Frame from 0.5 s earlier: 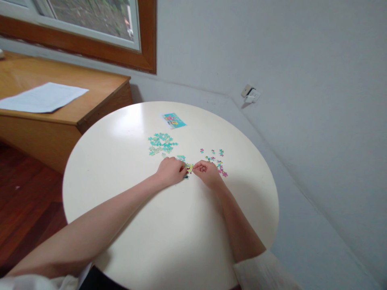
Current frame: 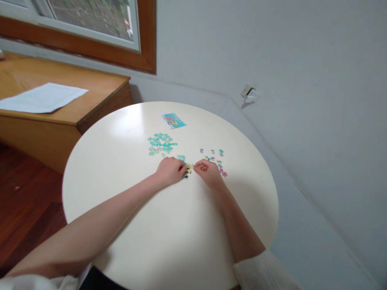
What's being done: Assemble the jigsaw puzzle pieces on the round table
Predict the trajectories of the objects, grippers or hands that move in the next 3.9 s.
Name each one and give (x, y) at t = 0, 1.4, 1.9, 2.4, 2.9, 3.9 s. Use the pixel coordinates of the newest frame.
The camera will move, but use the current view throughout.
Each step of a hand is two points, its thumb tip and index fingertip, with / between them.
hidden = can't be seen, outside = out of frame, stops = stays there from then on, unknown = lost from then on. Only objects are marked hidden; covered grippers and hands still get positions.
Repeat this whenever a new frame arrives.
left hand: (186, 166)/(180, 173) (183, 164)/(183, 165) (183, 165)/(185, 164) stops
right hand: (194, 168)/(194, 168) (222, 163)/(219, 160) (226, 165)/(220, 161) (228, 165)/(221, 162) (228, 167)/(221, 163) (211, 164)/(210, 161)

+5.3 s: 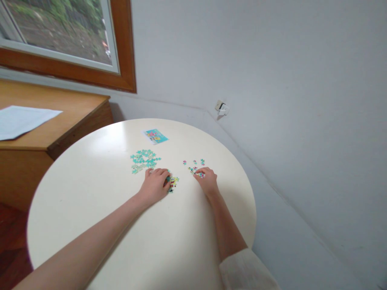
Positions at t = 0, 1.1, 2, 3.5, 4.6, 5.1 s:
small yellow and white puzzle piece: (193, 172) (195, 170) (181, 177) (178, 177) (178, 176) (177, 174)
left hand: (169, 181)/(171, 178) (168, 178)/(171, 177) (177, 183)/(179, 175) (176, 181)/(178, 179) (176, 179)/(178, 176) (175, 177)/(176, 174)
right hand: (195, 175)/(195, 174) (196, 172)/(192, 167) (180, 175)/(182, 175) (178, 177)/(179, 177) (179, 176)/(179, 175) (178, 178)/(177, 173)

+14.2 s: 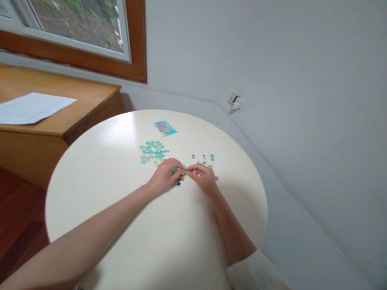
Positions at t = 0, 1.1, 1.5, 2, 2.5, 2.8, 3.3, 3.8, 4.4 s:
left hand: (182, 170)/(183, 171) (184, 171)/(185, 173) (184, 170)/(185, 172) (183, 170)/(184, 171) (181, 169)/(182, 171) (181, 169)/(183, 172) (181, 170)/(183, 173) (182, 169)/(182, 173) (175, 169)/(169, 175)

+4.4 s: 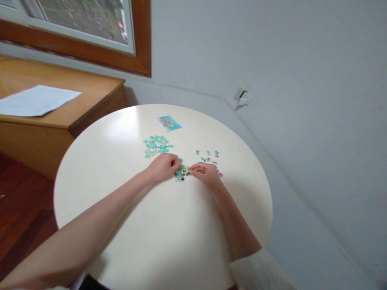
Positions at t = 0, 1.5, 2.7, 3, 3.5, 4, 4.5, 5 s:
left hand: (179, 164)/(173, 170) (180, 174)/(172, 175) stops

